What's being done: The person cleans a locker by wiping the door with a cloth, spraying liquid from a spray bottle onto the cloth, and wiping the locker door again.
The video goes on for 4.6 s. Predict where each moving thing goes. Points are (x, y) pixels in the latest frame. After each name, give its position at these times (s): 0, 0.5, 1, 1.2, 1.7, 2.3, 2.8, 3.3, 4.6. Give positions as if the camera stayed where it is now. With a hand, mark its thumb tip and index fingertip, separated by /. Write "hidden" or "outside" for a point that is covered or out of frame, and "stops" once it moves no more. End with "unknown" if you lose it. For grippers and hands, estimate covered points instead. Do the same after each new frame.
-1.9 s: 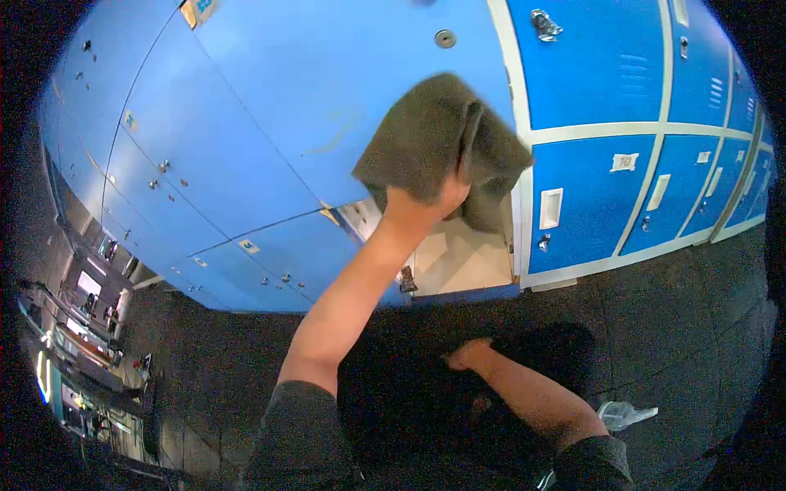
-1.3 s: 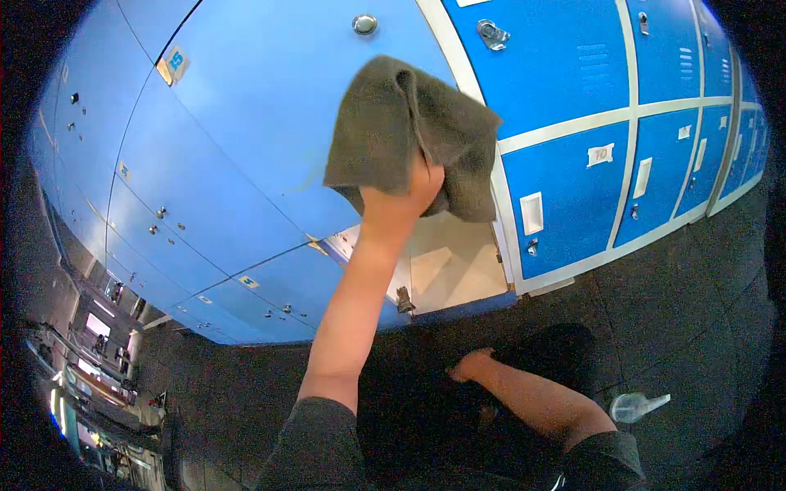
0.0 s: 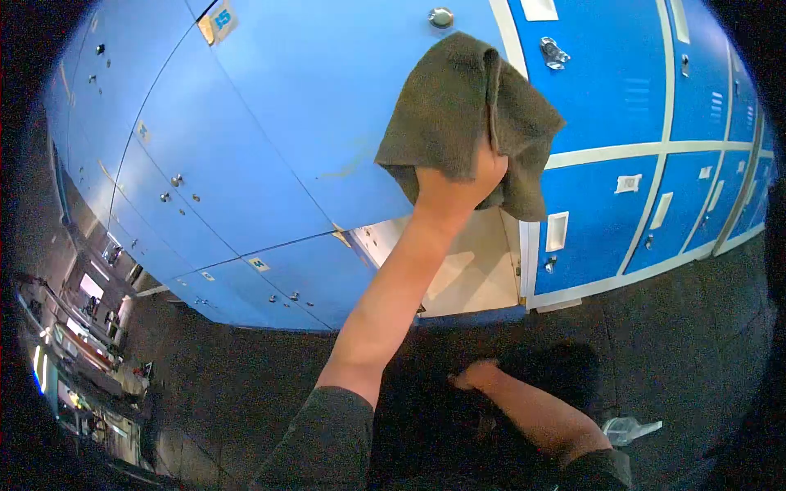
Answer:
dark olive cloth: (470, 120) (462, 172) (477, 176) (470, 188) (474, 175) (474, 113) (461, 235) (471, 382) (491, 390)
clear spray bottle with white trigger: (629, 430) (629, 430) (629, 430) (629, 430) (629, 430) (629, 430) (629, 430) (629, 430) (553, 386)
left hand: (506, 127)/(492, 87) (493, 182)/(482, 140) (503, 181)/(497, 151) (498, 193)/(492, 162) (498, 185)/(491, 155) (516, 123)/(492, 78) (483, 246)/(490, 218) (464, 385)/(473, 375) (490, 391)/(493, 385)

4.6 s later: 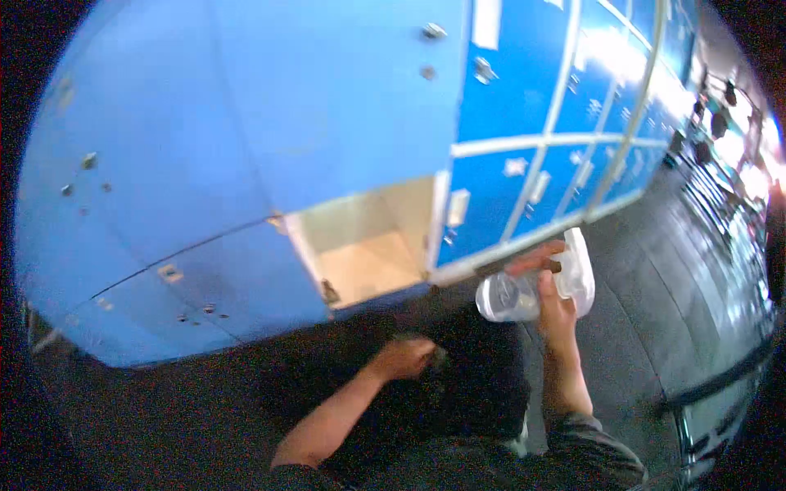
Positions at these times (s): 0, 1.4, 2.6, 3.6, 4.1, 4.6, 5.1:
dark olive cloth: (430, 356) (429, 361) (416, 356) (432, 284) (378, 236) (358, 111) (288, 122)
clear spray bottle with white trigger: (533, 290) (454, 243) (565, 368) (574, 369) stops
left hand: (430, 356)/(430, 351) (422, 352)/(424, 347) (422, 355)/(414, 342) (431, 310)/(435, 291) (406, 296)/(440, 268) (406, 339)/(414, 330) (402, 348)/(413, 339)
right hand: (537, 274)/(538, 245) (429, 213)/(435, 195) (589, 349)/(594, 352) (519, 319)/(540, 285) (399, 260)/(406, 227) (316, 166)/(339, 144) (251, 162)/(272, 132)

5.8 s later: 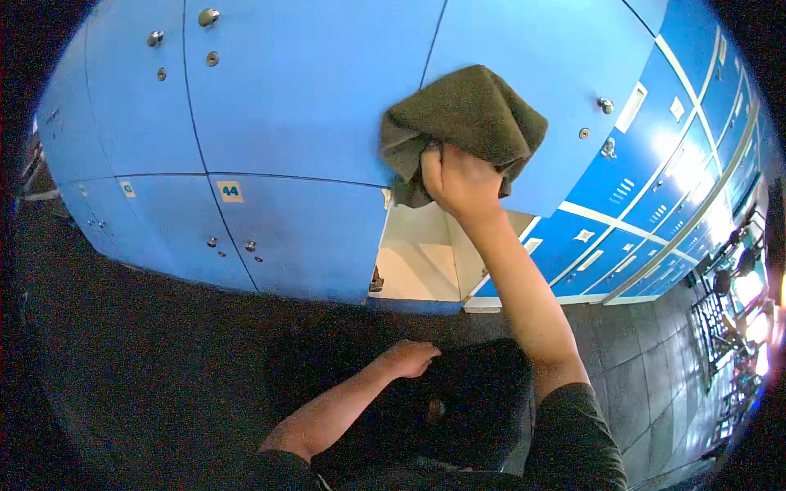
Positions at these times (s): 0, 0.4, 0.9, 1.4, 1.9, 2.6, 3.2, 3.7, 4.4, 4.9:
dark olive cloth: (463, 125) (478, 159) (481, 161) (494, 148) (489, 148) (498, 151) (488, 152) (481, 131) (481, 143) (487, 139)
right hand: (424, 157)/(438, 132) (450, 180)/(456, 155) (448, 184)/(461, 154) (470, 154)/(486, 128) (472, 164)/(495, 120) (473, 168)/(508, 118) (457, 171)/(494, 121) (445, 150)/(482, 98) (444, 160)/(471, 114) (457, 153)/(472, 121)

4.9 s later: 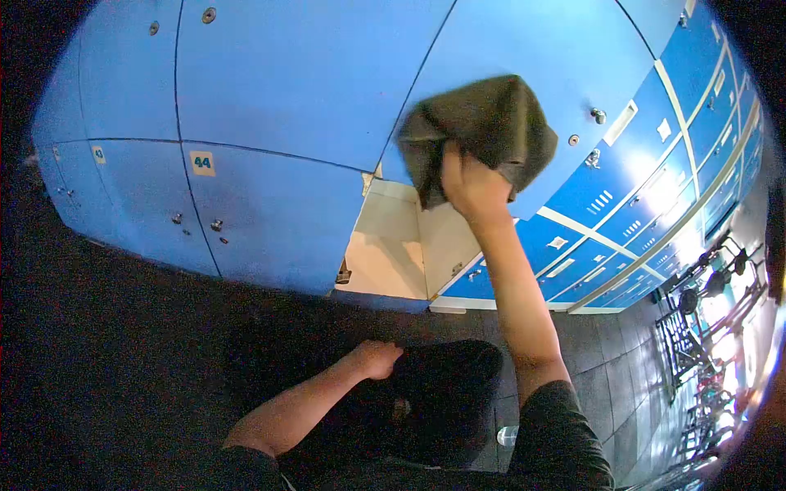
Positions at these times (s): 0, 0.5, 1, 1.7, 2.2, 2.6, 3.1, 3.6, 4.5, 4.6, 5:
dark olive cloth: (478, 134) (499, 138) (477, 157) (466, 168) (466, 148) (480, 140) (499, 139) (492, 157) (439, 176) (425, 196) (443, 169)
left hand: (388, 363)/(393, 356) (387, 365)/(392, 356) (389, 363)/(396, 355) (481, 396)/(485, 402) (482, 387)/(491, 393) (478, 390)/(492, 391) (474, 385)/(489, 393) (471, 380)/(491, 390) (472, 377)/(490, 381) (473, 381)/(490, 385) (462, 383)/(484, 381)
right hand: (445, 144)/(464, 115) (465, 146)/(489, 120) (449, 169)/(490, 130) (433, 181)/(484, 140) (435, 165)/(484, 121) (442, 147)/(464, 127) (462, 148)/(468, 154) (467, 163)/(479, 142) (399, 201)/(422, 170) (394, 218)/(431, 171) (409, 190)/(416, 174)

